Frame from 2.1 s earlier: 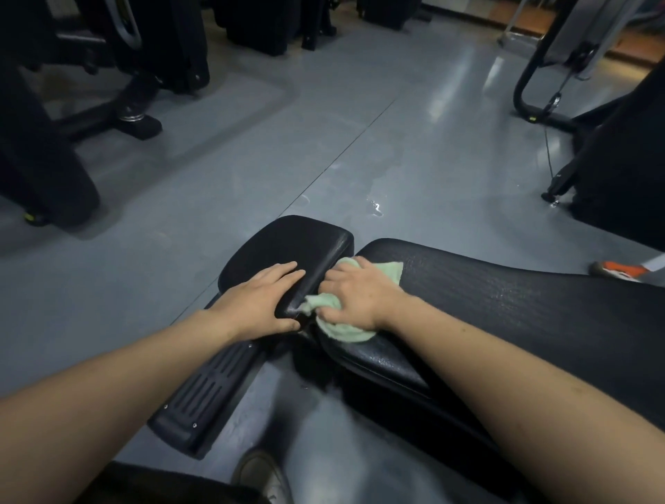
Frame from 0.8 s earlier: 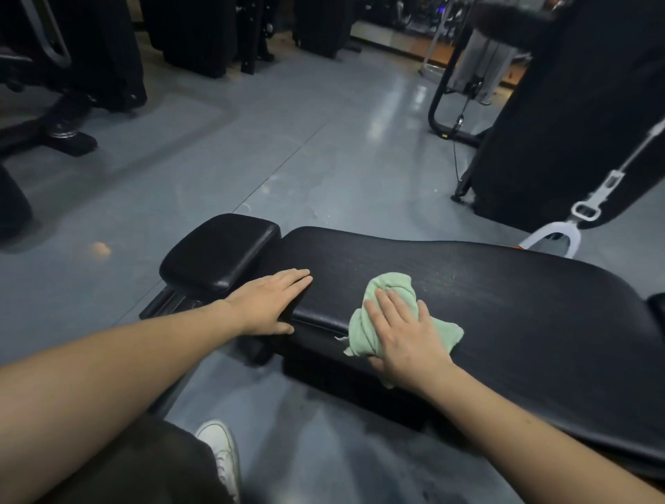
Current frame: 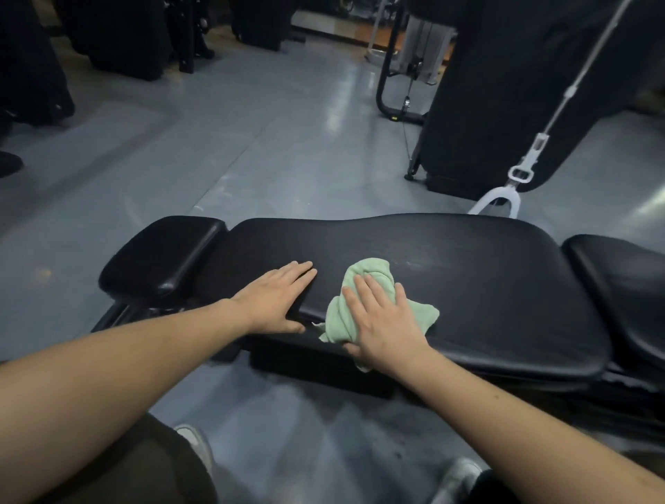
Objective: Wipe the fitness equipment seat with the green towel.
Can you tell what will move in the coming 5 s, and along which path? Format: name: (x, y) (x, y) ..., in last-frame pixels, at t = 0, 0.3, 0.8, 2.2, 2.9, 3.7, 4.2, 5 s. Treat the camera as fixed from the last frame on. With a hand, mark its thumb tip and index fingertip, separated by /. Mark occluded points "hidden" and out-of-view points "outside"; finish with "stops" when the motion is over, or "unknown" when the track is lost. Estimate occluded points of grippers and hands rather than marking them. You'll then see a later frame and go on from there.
green towel: (374, 307) (451, 332) (425, 327) (544, 268) (464, 224) (482, 228) (376, 229) (358, 240)
left hand: (310, 326)/(316, 263) (341, 341)/(363, 268) (342, 344)/(366, 270) (400, 284)/(405, 248) (376, 256)/(385, 229) (338, 253)/(347, 231) (306, 255)/(315, 230) (285, 254)/(292, 230)
right hand: (343, 346)/(351, 287) (424, 383)/(431, 314) (401, 373)/(402, 308) (502, 251)/(538, 236) (432, 212)/(449, 221) (453, 215)/(466, 214) (347, 225)/(363, 218) (325, 241)/(344, 217)

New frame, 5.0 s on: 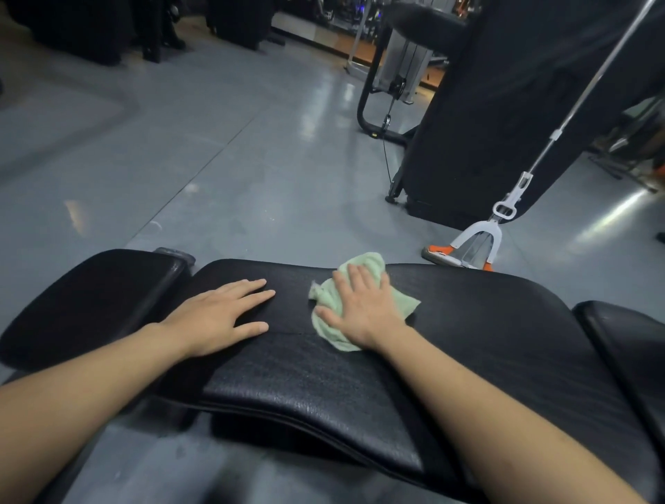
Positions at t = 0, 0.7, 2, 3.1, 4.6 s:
green towel: (356, 301) (344, 282) (231, 281) (149, 323) (107, 313)
left hand: (267, 324)/(276, 286) (237, 316)/(240, 280) (182, 326)/(175, 278) (133, 315)/(135, 292) (121, 332)/(130, 296)
right hand: (318, 303)/(338, 267) (312, 271)/(336, 276) (191, 282)/(211, 260) (151, 320)/(159, 291) (168, 308)/(189, 277)

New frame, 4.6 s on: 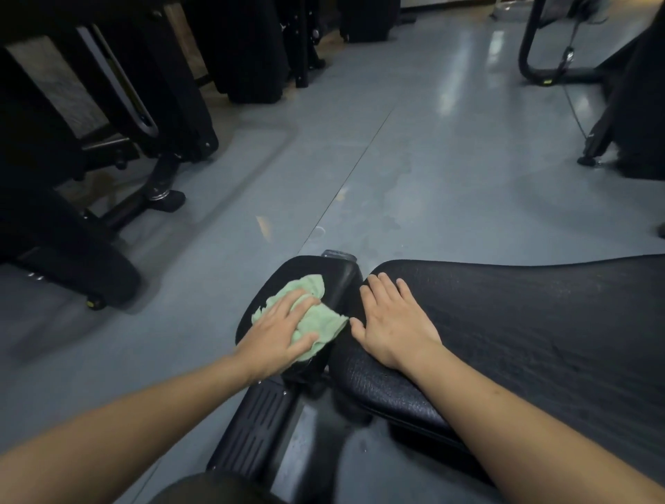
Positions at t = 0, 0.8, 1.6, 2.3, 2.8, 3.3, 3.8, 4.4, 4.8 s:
green towel: (302, 316) (292, 282) (275, 308) (309, 313) (334, 277) (338, 276) (326, 257) (263, 307) (262, 306)
left hand: (314, 334)/(318, 300) (305, 287)/(300, 265) (282, 309)/(276, 286) (337, 319)/(332, 276) (357, 290)/(354, 254) (362, 286)/(360, 257) (341, 252)/(337, 251) (279, 295)/(263, 288) (278, 292)/(267, 287)

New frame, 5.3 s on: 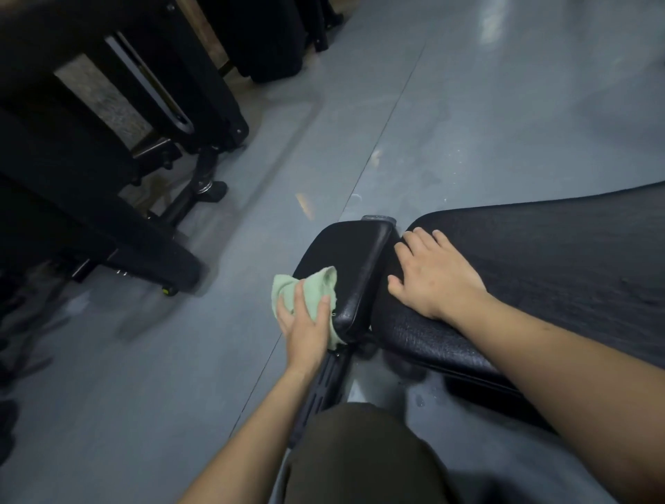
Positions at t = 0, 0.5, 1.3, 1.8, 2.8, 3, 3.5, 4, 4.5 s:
green towel: (308, 301) (342, 286) (338, 290) (343, 277) (351, 274) (388, 243) hidden hidden hidden
left hand: (325, 296)/(301, 281) (370, 296)/(357, 265) (364, 298)/(351, 263) (354, 291)/(333, 243) (341, 273)/(345, 250) (374, 240)/(380, 213) unknown
right hand: (390, 272)/(403, 245) (390, 273)/(404, 251) (390, 274)/(401, 250) (373, 264)/(378, 233) (368, 254)/(352, 244) (412, 220)/(394, 205) unknown

